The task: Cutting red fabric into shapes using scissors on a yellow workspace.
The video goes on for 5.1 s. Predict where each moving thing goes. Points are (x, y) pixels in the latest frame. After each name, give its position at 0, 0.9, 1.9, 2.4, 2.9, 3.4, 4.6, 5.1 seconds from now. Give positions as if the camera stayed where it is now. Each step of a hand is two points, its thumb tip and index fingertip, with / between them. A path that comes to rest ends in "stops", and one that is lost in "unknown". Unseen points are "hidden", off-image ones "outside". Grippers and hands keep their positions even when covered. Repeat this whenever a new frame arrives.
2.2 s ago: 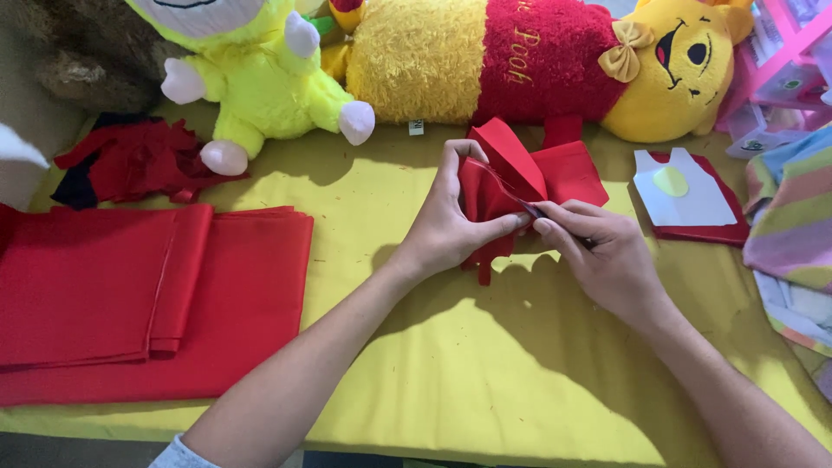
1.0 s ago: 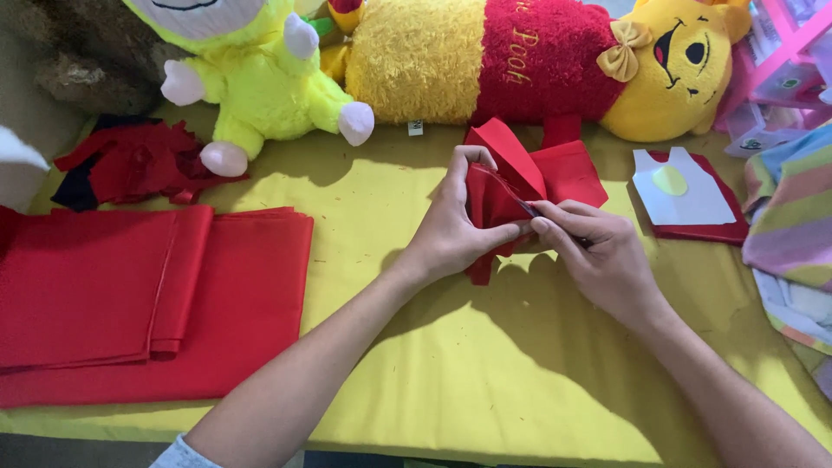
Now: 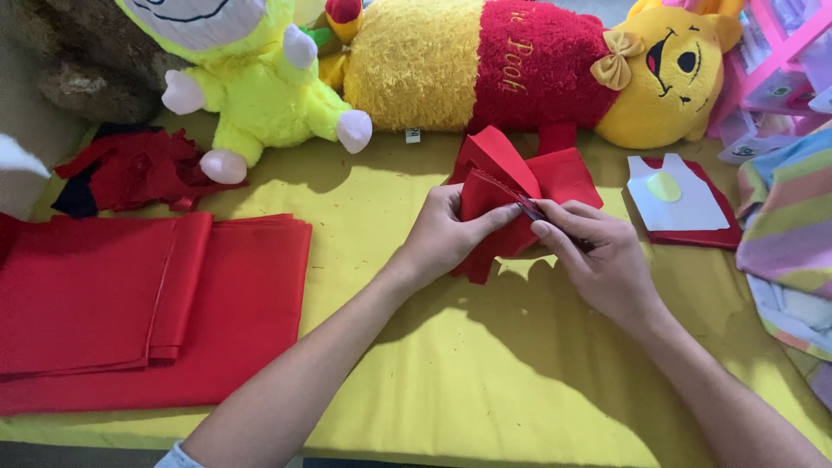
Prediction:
left hand: (515, 211)/(511, 211) (519, 216)/(514, 215) (515, 214)/(512, 217) (518, 217)/(515, 220) (518, 222)/(513, 226) (518, 226)/(512, 230) (524, 215)/(526, 206) (527, 218)/(528, 215)

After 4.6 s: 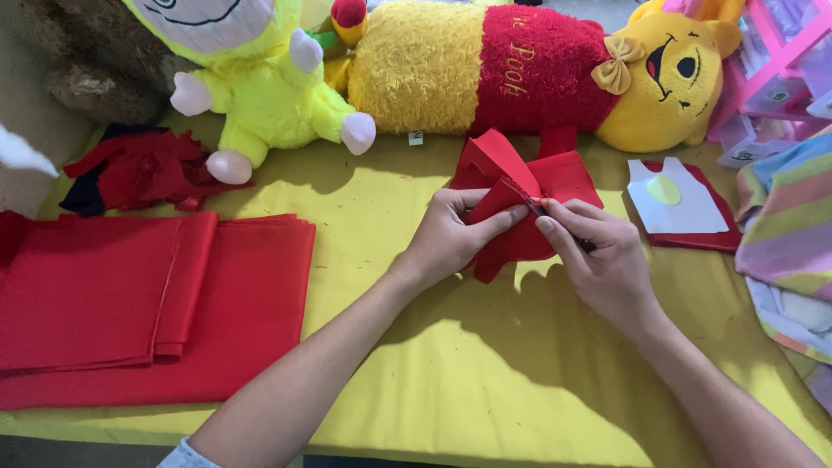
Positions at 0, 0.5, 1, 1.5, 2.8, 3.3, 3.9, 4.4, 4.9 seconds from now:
red fabric sheet with jagged edge: (524, 177) (523, 177) (522, 177) (522, 175) (526, 175) (527, 176) (542, 183) stops
red vest-shaped fabric cutout: hidden hidden hidden hidden hidden hidden (509, 237) (522, 204) (547, 205)
red and green thread snips: (539, 212) (539, 211) (539, 212) (540, 208) (541, 208) (541, 207) (571, 275) stops
left hand: (524, 216)/(527, 207) (528, 220)/(528, 217) (527, 225)/(528, 220) (531, 208)/(535, 194) (541, 220)/(542, 199) (543, 228)/(545, 207) (521, 202)/(515, 189) (499, 184)/(491, 164) (524, 201)/(511, 152)
right hand: (542, 223)/(533, 204) (544, 222)/(536, 204) (542, 221)/(532, 202) (546, 218)/(535, 203) (546, 219)/(535, 202) (549, 214)/(536, 201) (541, 217)/(542, 198) (570, 205)/(553, 213) (634, 180)/(624, 188)

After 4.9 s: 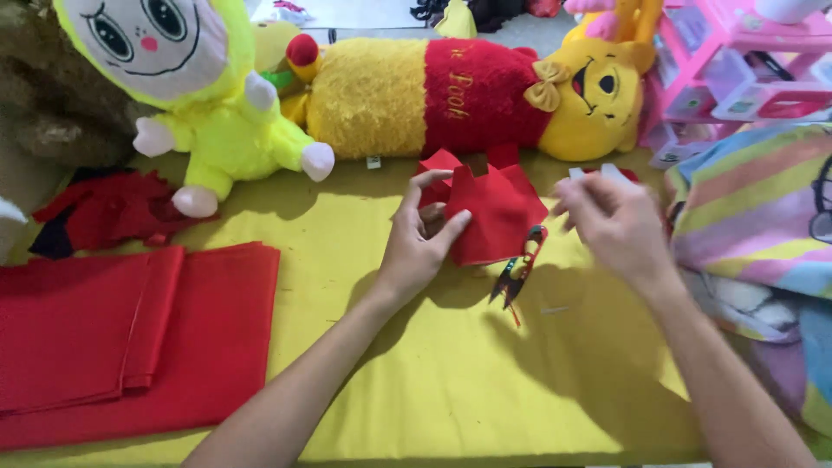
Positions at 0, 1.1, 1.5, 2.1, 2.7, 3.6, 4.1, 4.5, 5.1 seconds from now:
red vest-shaped fabric cutout: (494, 214) (484, 222) (484, 222) (464, 218) (423, 201) (429, 217) stops
red and green thread snips: (519, 269) (519, 269) (519, 269) (529, 257) (480, 258) (454, 269) stops
white vest-shaped paper template: (605, 174) (628, 212) (646, 319) (600, 352) (600, 352) (638, 225) (617, 207) (611, 208) (621, 196)
pale yellow tailor's chalk: hidden (602, 199) (608, 291) (610, 296) (612, 301) (665, 198) (654, 185) (657, 188) (675, 174)
left hand: (469, 213)/(454, 169) (590, 216)/(580, 195) (604, 311)/(593, 284) (529, 272)/(521, 245) (464, 270)/(457, 254) (616, 250)/(601, 197) (620, 243)/(603, 200) (614, 243)/(601, 197) (601, 226)/(613, 199)
right hand: (566, 187)/(560, 194) (627, 211)/(650, 194) (636, 311)/(657, 296) (540, 272)/(551, 255) (590, 276)/(599, 237) (649, 202)/(664, 184) (645, 189)/(653, 196) (653, 190)/(660, 194) (682, 177)/(687, 190)

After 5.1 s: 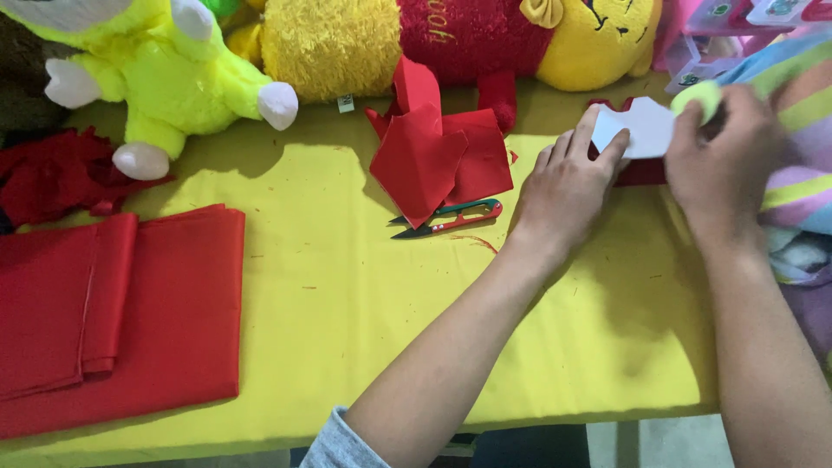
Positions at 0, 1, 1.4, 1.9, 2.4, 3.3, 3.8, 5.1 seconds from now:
red fabric sheet with jagged edge: (468, 143) (468, 143) (468, 143) (468, 143) (468, 143) (468, 143) (468, 143) (414, 163)
red vest-shaped fabric cutout: (417, 166) (417, 166) (416, 170) (594, 126) (627, 142) (627, 142) (627, 141) (631, 149)
white vest-shaped paper template: (634, 129) (589, 231) stops
pale yellow tailor's chalk: (695, 101) (611, 140) (444, 273) stops
left hand: (608, 167)/(623, 134) (516, 173)/(500, 160) (417, 145)/(398, 144) (574, 128)/(553, 118) (603, 148)/(602, 155) (612, 161)/(606, 155) (615, 163)/(611, 151) (391, 123)/(394, 126)
right hand: (704, 103)/(709, 119) (612, 130)/(600, 166) (452, 253)/(475, 250) (638, 108)/(632, 113) (674, 122)/(674, 131) (668, 139)/(661, 132) (672, 145)/(665, 137) (467, 173)/(476, 150)

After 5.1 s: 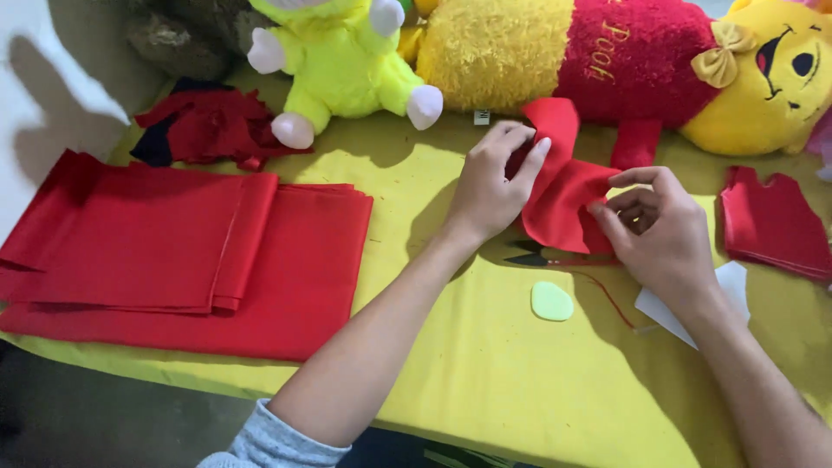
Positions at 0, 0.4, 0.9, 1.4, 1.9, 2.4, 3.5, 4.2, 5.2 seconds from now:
red fabric sheet with jagged edge: (566, 189) (581, 182) (571, 183) (572, 184) (569, 181) (554, 190) (541, 189) (547, 179) (565, 152)
left hand: (545, 144)/(540, 147) (557, 164)/(548, 133) (573, 158)/(555, 163) (564, 155)/(556, 150) (558, 159)/(550, 147) (543, 163)/(533, 159) (509, 179)/(518, 130) (527, 203)/(536, 130) (522, 157)/(538, 114)
right hand: (596, 208)/(614, 188) (600, 207)/(610, 189) (583, 197)/(617, 163) (595, 198)/(600, 152) (601, 209)/(583, 183) (599, 211)/(576, 191) (566, 200)/(564, 174) (559, 195)/(575, 180) (644, 176)/(633, 166)

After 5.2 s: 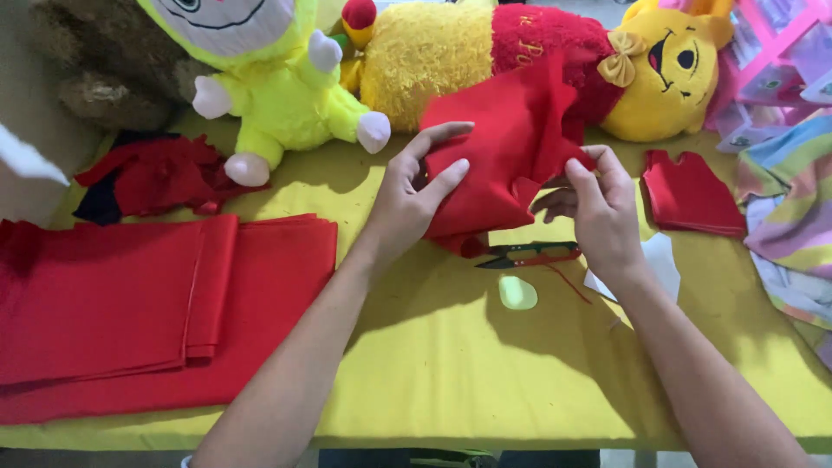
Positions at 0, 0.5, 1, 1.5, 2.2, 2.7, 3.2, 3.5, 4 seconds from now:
red fabric sheet with jagged edge: (501, 153) (473, 181) (472, 214) (476, 261) (479, 255) (486, 237) (491, 257) (479, 257) (468, 254)
left hand: (463, 163)/(470, 123) (459, 167)/(446, 101) (422, 154)/(424, 131) (443, 196)/(442, 163) (453, 152)/(448, 159) (400, 167)/(388, 168) (481, 208)/(463, 170) (522, 272)/(516, 228) (542, 298)/(553, 232)
right hand: (572, 166)/(561, 158) (531, 186)/(552, 150) (529, 201)/(530, 184) (515, 210)/(536, 182) (520, 241)/(502, 204) (554, 205)/(558, 170) (560, 186)/(601, 186) (571, 182)/(578, 150) (601, 262)/(629, 217)

